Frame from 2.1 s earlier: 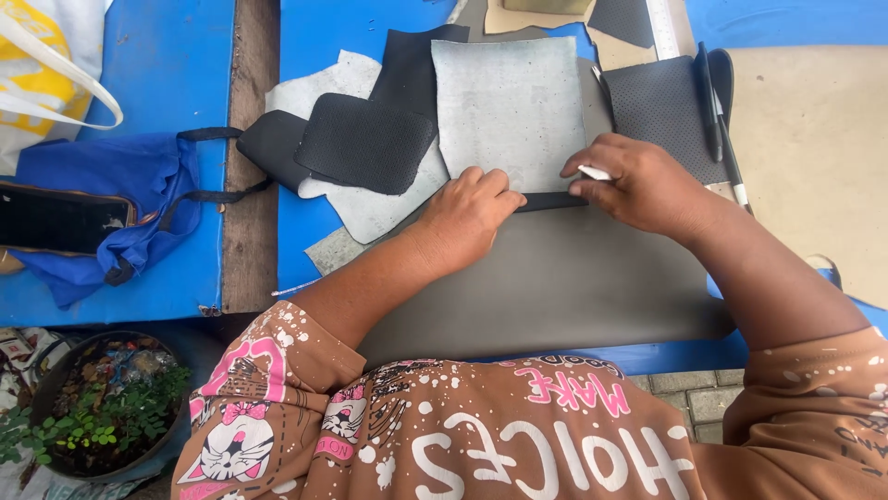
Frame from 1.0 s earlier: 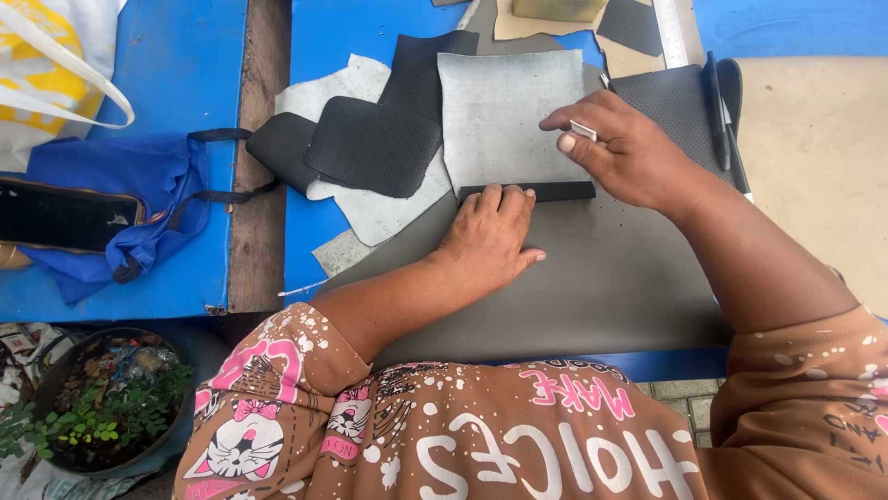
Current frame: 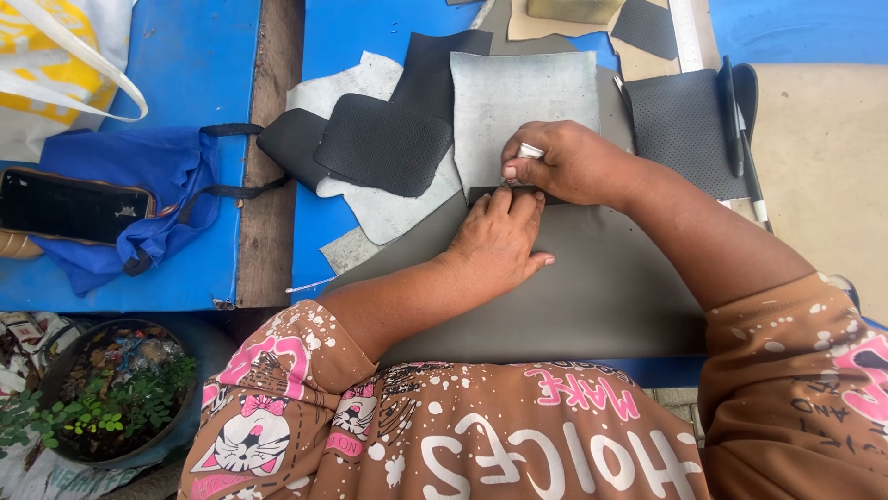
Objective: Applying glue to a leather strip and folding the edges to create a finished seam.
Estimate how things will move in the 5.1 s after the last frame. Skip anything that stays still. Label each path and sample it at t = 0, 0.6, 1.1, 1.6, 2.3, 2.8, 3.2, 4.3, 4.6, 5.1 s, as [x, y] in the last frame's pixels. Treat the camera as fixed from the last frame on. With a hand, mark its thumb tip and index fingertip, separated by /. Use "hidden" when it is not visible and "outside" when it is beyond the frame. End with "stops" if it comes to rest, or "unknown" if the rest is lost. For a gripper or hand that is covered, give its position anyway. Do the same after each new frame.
black leather strip with pale gray backing: [520, 114] [528, 123] [527, 128] [525, 128] [501, 119] [529, 125] [530, 139] [551, 111] [521, 140] [530, 137]
small white and red glue tube: [526, 156] [603, 187] [599, 168] [582, 141] [527, 142] [641, 134] [611, 162] [488, 143] [566, 131] [630, 137]
left hand: [547, 258]/[536, 198] [510, 197]/[529, 189] [520, 183]/[522, 184] [552, 270]/[532, 191] [548, 269]/[530, 190] [492, 198]/[532, 186] [504, 186]/[517, 177] [536, 243]/[531, 194] [538, 244]/[533, 189] [527, 226]/[535, 186]
right hand: [506, 171]/[513, 168] [585, 210]/[589, 185] [581, 180]/[583, 167] [549, 159]/[550, 149] [503, 157]/[504, 149] [617, 143]/[613, 144] [589, 184]/[589, 170] [468, 164]/[470, 155] [552, 156]/[552, 151] [610, 156]/[609, 157]

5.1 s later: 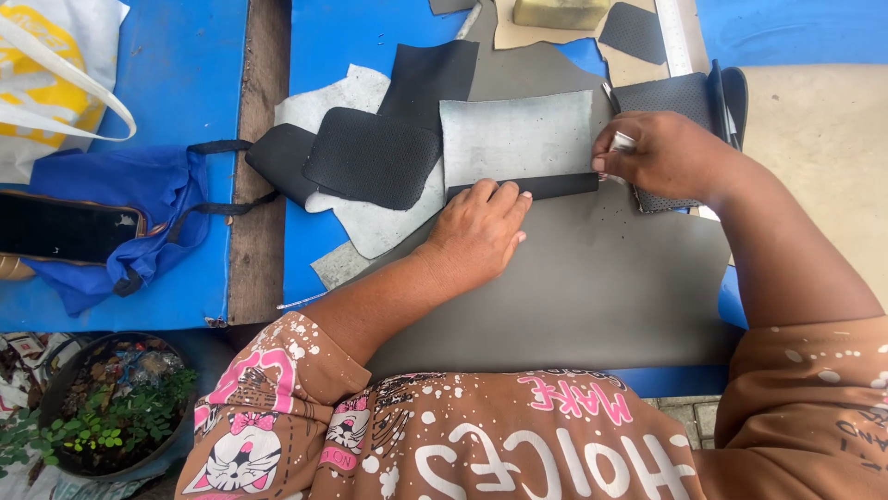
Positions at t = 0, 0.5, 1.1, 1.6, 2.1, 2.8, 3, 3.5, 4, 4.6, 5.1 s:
black leather strip with pale gray backing: [519, 146] [521, 154] [515, 153] [561, 135] [481, 154] [519, 151] [524, 171] [515, 168] [504, 168] [511, 171] [511, 183]
small white and red glue tube: [619, 144] [594, 168] [570, 140] [460, 152] [512, 143] [588, 158] [586, 163] [542, 133] [529, 140] [522, 146] [536, 203]
left hand: [519, 235]/[525, 195] [496, 189]/[512, 179] [534, 249]/[518, 188] [529, 256]/[515, 189] [531, 258]/[516, 190] [490, 187]/[509, 181] [488, 185]/[498, 174] [522, 243]/[510, 183] [522, 246]/[508, 187] [519, 242]/[509, 187] [490, 194]/[491, 183]
right hand: [600, 163]/[599, 164] [576, 185]/[576, 169] [556, 151]/[563, 142] [442, 149]/[445, 145] [493, 142]/[501, 140] [568, 179]/[569, 161] [568, 180]/[572, 170] [509, 147]/[514, 137] [511, 152]/[517, 150] [527, 159]/[525, 144] [537, 192]/[534, 189]

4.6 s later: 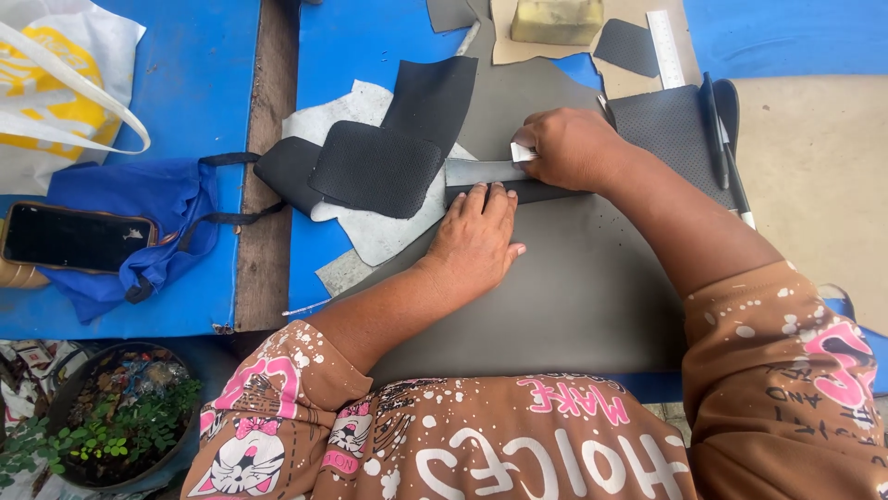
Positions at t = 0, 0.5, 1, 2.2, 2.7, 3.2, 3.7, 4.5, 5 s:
black leather strip with pale gray backing: [511, 178] [511, 190] [518, 180] [535, 180] [540, 208] [551, 186] [538, 177] [536, 148] [535, 138]
small white and red glue tube: [522, 154] [536, 209] [564, 174] [593, 176] [596, 169] [615, 105] [617, 143] [563, 200] [511, 239]
left hand: [520, 247]/[509, 194] [491, 201]/[492, 190] [474, 189]/[474, 182] [504, 206]/[507, 185] [517, 290]/[523, 262] [529, 259]/[525, 219] [522, 286]/[524, 266] [495, 256]/[505, 238] [476, 245]/[512, 206]
right hand: [527, 166]/[524, 152] [536, 198]/[534, 195] [567, 181]/[562, 161] [567, 181]/[575, 167] [579, 184]/[582, 146] [602, 109]/[600, 82] [589, 157]/[622, 136] [545, 209]/[560, 203] [493, 261]/[488, 244]

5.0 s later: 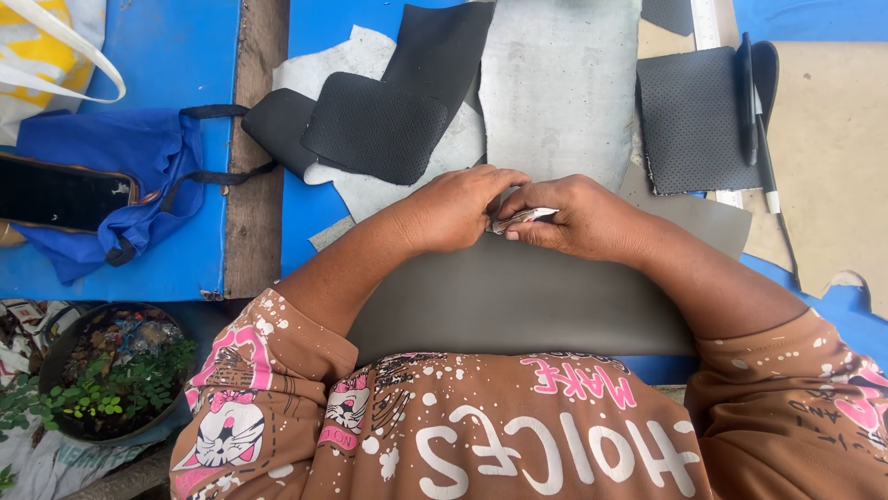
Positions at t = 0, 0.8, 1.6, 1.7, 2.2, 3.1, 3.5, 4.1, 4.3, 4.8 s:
small white and red glue tube: [524, 217] [606, 190] [581, 199] [581, 196] [548, 172] [559, 171] [601, 186] [603, 170] stops
left hand: [485, 220]/[526, 180] [503, 252]/[516, 220] [538, 258]/[549, 213] [547, 277]/[549, 212] [550, 293]/[550, 215] [539, 271]/[546, 214] [534, 257]/[543, 207] [513, 179]/[514, 168] [517, 177]/[511, 168] [535, 183]/[527, 196]
right hand: [504, 239]/[499, 221] [592, 207]/[590, 208] [589, 211]/[583, 199] [589, 209]/[583, 195] [528, 179]/[525, 168] [538, 178]/[538, 167] [586, 183]/[593, 190] [597, 191]/[598, 176] [593, 189]/[597, 174] [594, 187]/[589, 176]

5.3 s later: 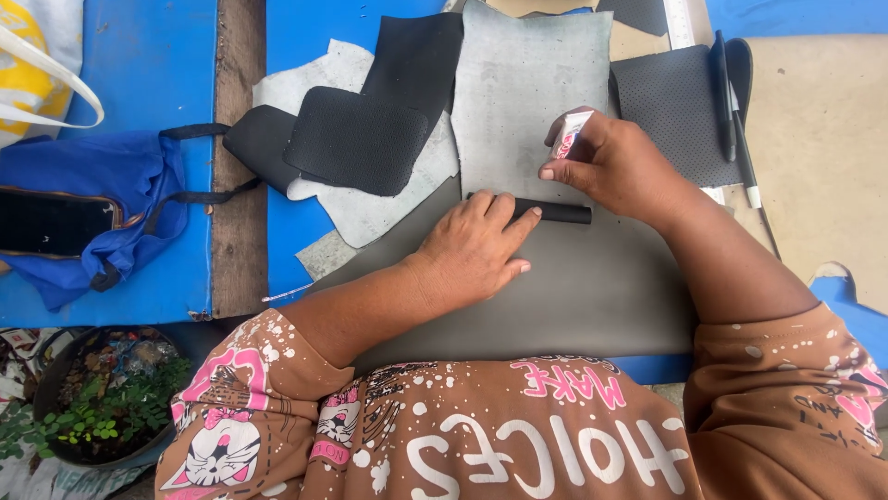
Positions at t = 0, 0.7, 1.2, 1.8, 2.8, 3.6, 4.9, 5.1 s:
small white and red glue tube: [565, 140] [500, 172] [569, 176] [568, 183] [497, 171] [593, 172] [576, 117] [531, 133]
left hand: [524, 265]/[533, 214] [530, 286]/[524, 221] [511, 244]/[526, 210] [497, 201]/[498, 185] [531, 282]/[524, 205] [523, 260]/[524, 204] [533, 252]/[521, 186] [528, 251]/[520, 190]
right hand: [544, 176]/[554, 155] [493, 182]/[484, 160] [569, 187]/[576, 181] [569, 210]/[570, 189] [495, 170]/[485, 155] [587, 171]/[602, 189] [562, 126]/[546, 99] [528, 138]/[519, 115]

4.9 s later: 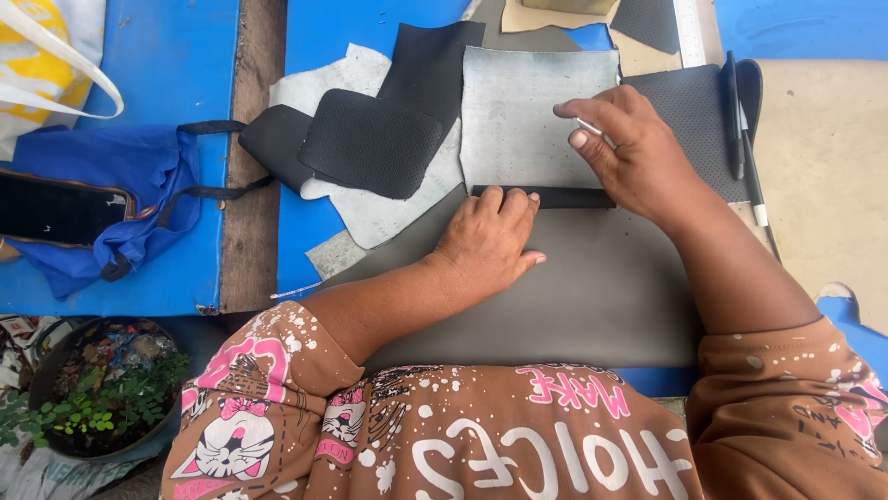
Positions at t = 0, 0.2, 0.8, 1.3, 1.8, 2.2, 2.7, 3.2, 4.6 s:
black leather strip with pale gray backing: [538, 128] [528, 119] [539, 128] [540, 127] [539, 140] [536, 137] [528, 123] [535, 137] [543, 149]
small white and red glue tube: [590, 129] [544, 143] [571, 165] [638, 139] [592, 168] [607, 125] [538, 148] [563, 161] [586, 177]
left hand: [541, 260]/[531, 194] [536, 259]/[531, 199] [535, 259]/[531, 201] [508, 203]/[532, 193] [503, 192]/[510, 171] [536, 242]/[531, 192] [528, 255]/[525, 202] [528, 255]/[527, 200] [531, 235]/[530, 192]
right hand: [576, 137]/[561, 110] [542, 148]/[534, 125] [567, 165]/[561, 160] [646, 156]/[623, 146] [582, 185]/[580, 176] [594, 115]/[592, 94] [526, 170]/[531, 138] [556, 175]/[553, 152] [594, 194]/[587, 176]

